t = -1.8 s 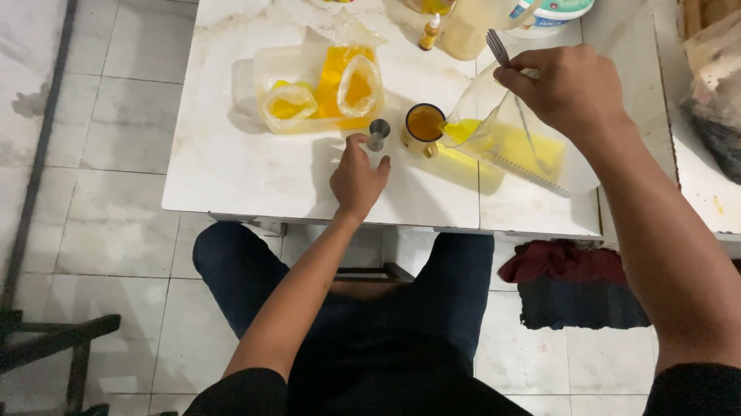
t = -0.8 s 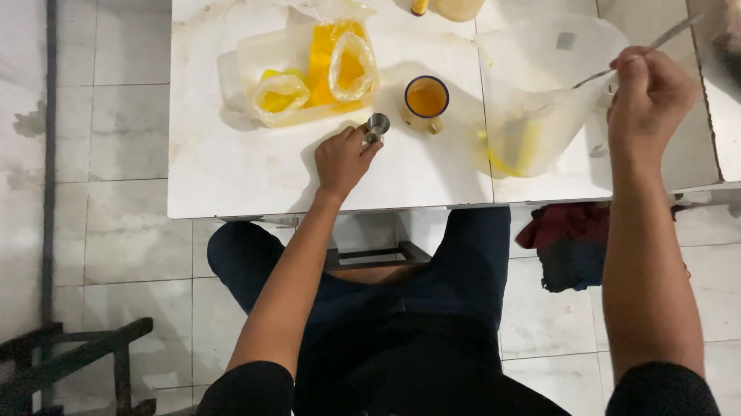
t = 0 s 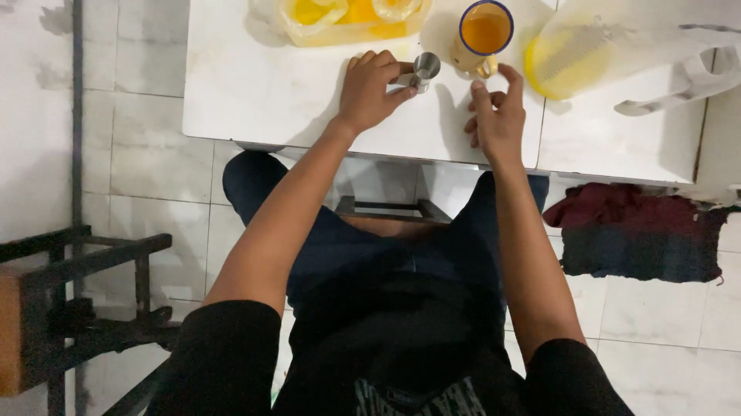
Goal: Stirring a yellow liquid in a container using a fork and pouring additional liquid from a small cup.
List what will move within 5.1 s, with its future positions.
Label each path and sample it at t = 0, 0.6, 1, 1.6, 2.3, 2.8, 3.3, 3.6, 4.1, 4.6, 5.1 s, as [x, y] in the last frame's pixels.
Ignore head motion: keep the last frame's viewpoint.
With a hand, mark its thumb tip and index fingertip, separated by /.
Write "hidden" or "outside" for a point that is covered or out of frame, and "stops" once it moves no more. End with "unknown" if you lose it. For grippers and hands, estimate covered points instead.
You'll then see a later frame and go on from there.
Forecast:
enamel mug with blue rim: [484, 35] [484, 34] [479, 37] [459, 44] [454, 47] [450, 48] [450, 45] [467, 31] [487, 23] stops
steel jigger: [425, 70] [426, 76] [427, 83] [427, 84] [426, 85] [426, 87] [426, 87] [428, 85] [430, 86] [436, 84] [362, 6]
small plastic bag with a little yellow liquid: [315, 10] [315, 10] [315, 10] [315, 10] [315, 10] [315, 10] [315, 10] [315, 10] [321, 1] outside outside
left hand: [416, 91]/[416, 72] [421, 95]/[416, 80] [421, 105]/[417, 88] [419, 106]/[415, 87] [419, 105]/[413, 87] [420, 105]/[415, 87] [419, 106]/[414, 88] [412, 107]/[414, 79] [299, 11]/[308, 13] [293, 12]/outside [305, 12]/outside
right hand: [481, 81]/[492, 73] [487, 67]/[474, 83] [475, 77]/[459, 85] [457, 81]/[448, 85] [453, 85]/[447, 86] [450, 85]/[444, 86] [457, 81]/[450, 87] [489, 56]/[473, 76] [500, 78]/[506, 73] [420, 91]/[436, 74] [358, 27]/outside

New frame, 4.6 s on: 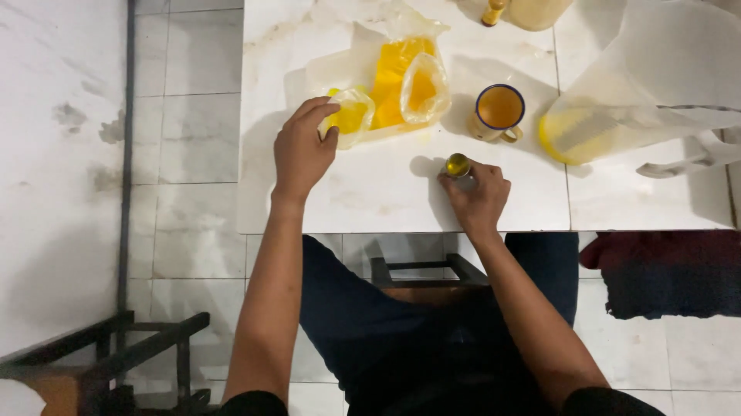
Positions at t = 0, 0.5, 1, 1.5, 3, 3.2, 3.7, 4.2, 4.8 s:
steel jigger: [459, 168] [391, 121] [353, 104] [415, 129] [447, 134] stops
small plastic bag with a little yellow liquid: [347, 114] [354, 107] [344, 113] [339, 113] [372, 107] [371, 108] [368, 111] [336, 120] [336, 120]
left hand: [333, 132]/[340, 110] [343, 132]/[347, 87] [330, 132]/[336, 87] [317, 148]/[326, 107] [353, 127]/[381, 98] [361, 130]/[384, 94] [361, 131]/[361, 74] [300, 123]/[299, 106] [307, 122]/[279, 108]
right hand: [445, 174]/[459, 161] [389, 137]/[397, 117] [383, 86]/[366, 89] [403, 155]/[412, 137] [497, 165]/[520, 162] [502, 168]/[525, 155] [499, 173]/[513, 160] [508, 194]/[507, 190] [512, 193]/[508, 190]

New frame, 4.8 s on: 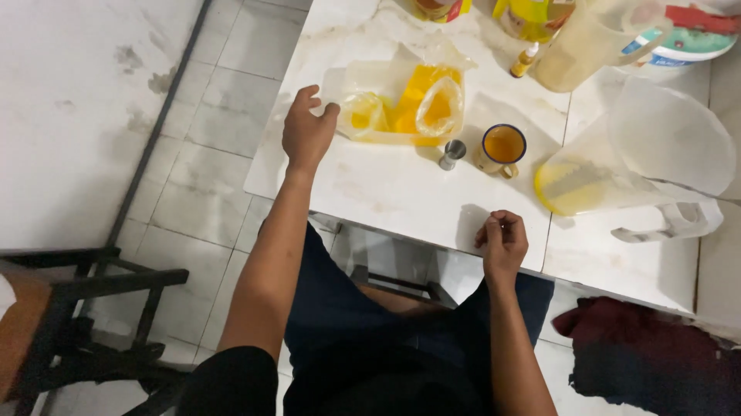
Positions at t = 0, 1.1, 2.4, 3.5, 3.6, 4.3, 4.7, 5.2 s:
large clear plastic measuring pitcher: [637, 150] [637, 150] [485, 185] [480, 186] [477, 187] stops
long metal bar fork: [677, 184] [663, 184] [501, 198] [491, 171] [504, 177] [495, 177] [500, 174] [484, 171]
left hand: [333, 101]/[313, 83] [637, 277]/[642, 216] [451, 166]/[455, 145] [458, 154]/[466, 146] [457, 154]/[466, 145] [457, 156]/[464, 147] [455, 156]/[465, 147] [459, 159]/[476, 140]
right hand: [493, 216]/[490, 212] outside [512, 156]/[500, 155] [513, 162]/[514, 158] [508, 162]/[508, 157] [497, 156]/[494, 153] [503, 158]/[501, 152] [497, 163]/[501, 159]

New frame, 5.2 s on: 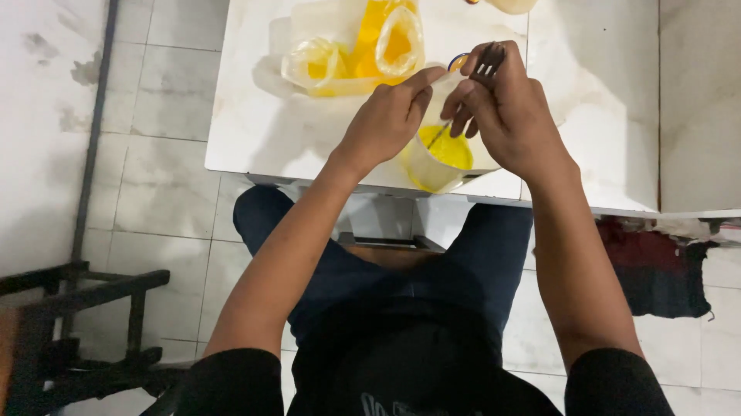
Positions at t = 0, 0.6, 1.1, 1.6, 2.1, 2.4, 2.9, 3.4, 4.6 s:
large clear plastic measuring pitcher: [449, 132] [452, 130] [462, 125] [465, 124] [464, 134] [465, 137] [467, 135] [467, 137] [467, 142]
long metal bar fork: [456, 111] [474, 128] [470, 98] [486, 120] [466, 121] [469, 134] [488, 106] [477, 130] [475, 111]
left hand: [429, 95]/[444, 73] [430, 86]/[439, 82] [428, 86]/[439, 89] [414, 107]/[431, 80] [408, 113]/[412, 95] [409, 111]/[423, 93] [414, 107]/[411, 103] [415, 106]/[393, 116] [413, 106]/[394, 117]
right hand: [470, 85]/[473, 80] [486, 74]/[476, 72] [502, 77]/[486, 78] [496, 84]/[478, 92] [499, 83]/[471, 95] [498, 85]/[473, 100] [500, 83]/[490, 105] [493, 88]/[481, 116] [494, 86]/[477, 114]

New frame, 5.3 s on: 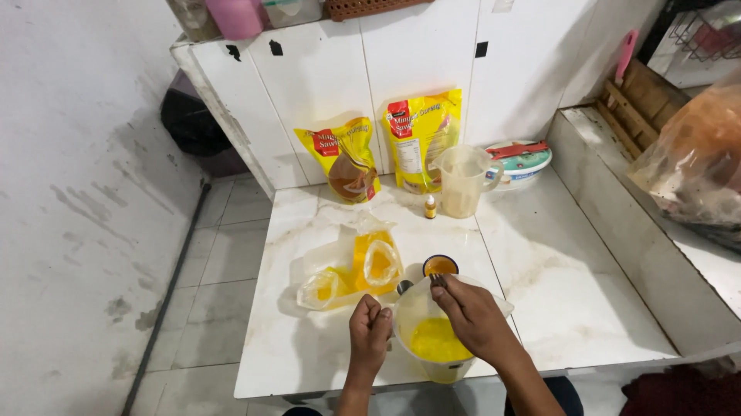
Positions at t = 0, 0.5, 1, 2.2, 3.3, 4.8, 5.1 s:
long metal bar fork: [439, 292] [432, 317] [441, 298] [443, 319] [424, 303] [420, 309] [421, 311]
right hand: [434, 290]/[440, 305] [433, 292]/[434, 312] [435, 291]/[437, 306] [433, 294]/[440, 311] [426, 289]/[427, 299] [423, 286]/[418, 299] [423, 288]/[420, 301]

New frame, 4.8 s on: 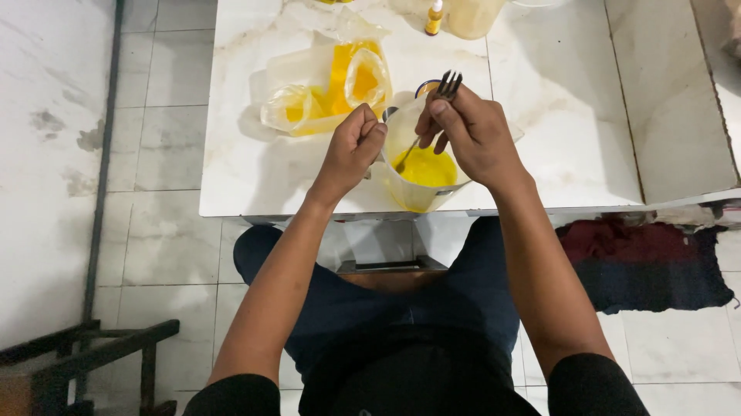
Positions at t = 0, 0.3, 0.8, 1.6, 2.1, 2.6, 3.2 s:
large clear plastic measuring pitcher: [431, 153] [430, 153] [430, 154] [428, 154] [426, 155] [427, 155] [524, 145]
long metal bar fork: [423, 132] [424, 135] [443, 134] [423, 136] [441, 133] [428, 133] [471, 161]
left hand: [386, 125]/[376, 139] [384, 125]/[375, 139] [384, 124]/[373, 139] [383, 125]/[372, 140] [382, 127]/[372, 141] [380, 130]/[372, 136] [470, 160]/[470, 143]
right hand: [433, 101]/[422, 120] [433, 104]/[423, 123] [437, 102]/[428, 118] [434, 103]/[423, 123] [440, 100]/[430, 120] [437, 102]/[427, 111] [475, 179]/[487, 148]

